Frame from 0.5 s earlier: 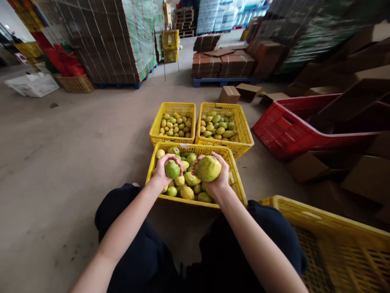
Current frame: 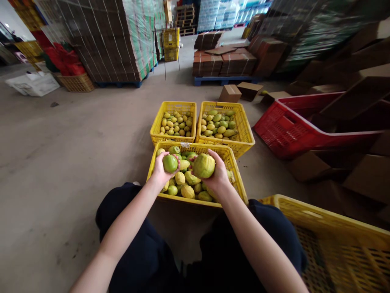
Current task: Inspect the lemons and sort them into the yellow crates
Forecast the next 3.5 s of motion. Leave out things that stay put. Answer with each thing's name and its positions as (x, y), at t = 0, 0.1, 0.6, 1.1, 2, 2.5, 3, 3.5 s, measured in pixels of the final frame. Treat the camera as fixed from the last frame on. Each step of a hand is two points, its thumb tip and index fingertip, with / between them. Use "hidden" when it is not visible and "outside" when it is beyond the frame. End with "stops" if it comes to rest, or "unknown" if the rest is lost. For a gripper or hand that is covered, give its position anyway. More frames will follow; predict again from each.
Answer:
small green lemon: (170, 164) (170, 161) (171, 160) (172, 162) (178, 162) (181, 154) stops
large yellow-green lemon: (204, 166) (202, 164) (203, 164) (203, 167) (203, 165) (210, 158) (212, 160) (214, 161)
left hand: (170, 152)/(171, 154) (170, 150)/(170, 153) (170, 152)/(173, 151) (173, 150)/(175, 153) (177, 150)/(182, 151) (176, 145)/(183, 146) (175, 146)/(180, 142) (179, 147)/(182, 142)
right hand: (206, 151)/(199, 154) (204, 150)/(200, 154) (207, 152)/(205, 154) (205, 152)/(201, 154) (207, 154)/(203, 153) (216, 150)/(209, 150) (223, 149)/(217, 144) (225, 149)/(220, 144)

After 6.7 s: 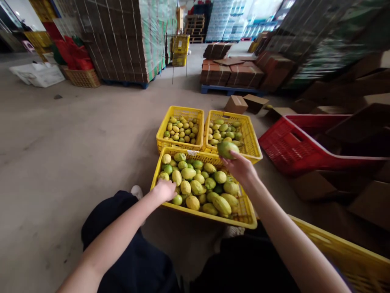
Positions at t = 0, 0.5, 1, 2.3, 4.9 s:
dark green lemon: (228, 150) (261, 177) (276, 180) (254, 176) (225, 156)
large yellow lemon: hidden hidden hidden (186, 173) (196, 163)
left hand: (176, 193)/(173, 189) (182, 193)/(178, 190) (181, 195)/(187, 188) (185, 168)/(185, 165) (193, 145)/(202, 152)
right hand: (227, 152)/(229, 151) (272, 166)/(255, 162) (281, 167)/(266, 165) (255, 162)/(251, 162) (218, 159)/(229, 147)

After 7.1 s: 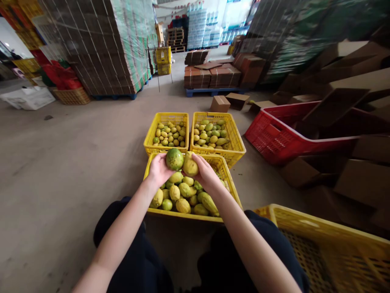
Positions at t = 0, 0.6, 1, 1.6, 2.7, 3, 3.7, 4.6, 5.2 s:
dark green lemon: (174, 160) (173, 162) (169, 162) (169, 163) (166, 165) (167, 168) (176, 173) (174, 172) (174, 167)
large yellow lemon: (190, 164) (196, 166) (195, 169) (200, 166) (194, 172) (197, 174) (193, 177) (193, 175) (191, 170)
left hand: (167, 152)/(175, 149) (168, 154)/(176, 152) (166, 151)/(174, 151) (166, 150)/(171, 152) (163, 151)/(168, 152) (165, 154)/(168, 155) (171, 162)/(177, 164) (171, 161)/(182, 163) (170, 159)/(174, 158)
right hand: (190, 154)/(189, 154) (197, 154)/(193, 156) (198, 151)/(190, 156) (204, 149)/(199, 155) (196, 159)/(191, 161) (196, 158)/(190, 161) (185, 179)/(189, 164) (186, 174)/(189, 162) (191, 163)/(192, 161)

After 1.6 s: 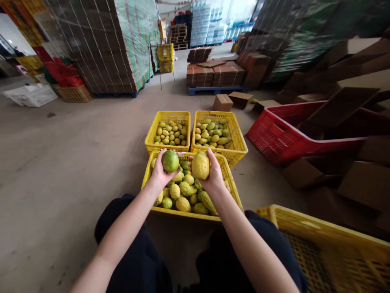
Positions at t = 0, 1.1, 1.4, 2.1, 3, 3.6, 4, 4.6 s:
dark green lemon: (170, 161) (167, 164) (167, 166) (176, 172) (175, 171) (175, 166) (174, 167) (171, 163)
large yellow lemon: (200, 165) (194, 171) (197, 173) (194, 176) (193, 174) (192, 169) (191, 172) (198, 165)
left hand: (167, 149)/(172, 150) (163, 149)/(169, 151) (165, 153)/(168, 154) (171, 160)/(178, 163) (172, 159)/(183, 162) (170, 158)/(175, 156) (170, 157)/(174, 157) (166, 153)/(172, 151)
right hand: (206, 148)/(200, 154) (197, 158)/(192, 160) (196, 157)/(191, 160) (185, 177)/(189, 163) (186, 172)/(190, 161) (192, 162)/(192, 160) (189, 160)/(188, 163) (202, 154)/(197, 157)

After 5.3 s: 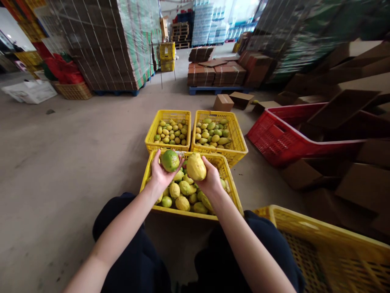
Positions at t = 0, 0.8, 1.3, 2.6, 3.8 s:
left hand: (161, 150)/(170, 149) (166, 149)/(169, 151) (164, 149)/(169, 150) (167, 156)/(172, 155) (168, 155)/(176, 154)

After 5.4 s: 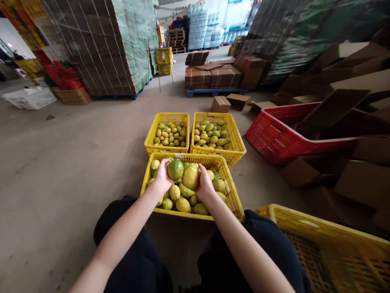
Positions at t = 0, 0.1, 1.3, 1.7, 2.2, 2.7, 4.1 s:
dark green lemon: (175, 169) (176, 167) (175, 159) (180, 159) (181, 160) (177, 161) (172, 169)
large yellow lemon: (191, 177) (190, 173) (193, 164) (200, 158) (201, 158) (199, 164) (201, 169)
left hand: (171, 159)/(176, 159) (170, 159)/(175, 159) (179, 156)/(174, 151) (189, 167)/(178, 152) (191, 169)/(182, 155) (171, 154)/(178, 149) (169, 158)/(172, 158)
right hand: (197, 163)/(192, 165) (195, 164)/(190, 166) (189, 160)/(193, 157) (192, 162)/(205, 149) (193, 163)/(204, 150) (198, 157)/(198, 155) (201, 157)/(196, 159)

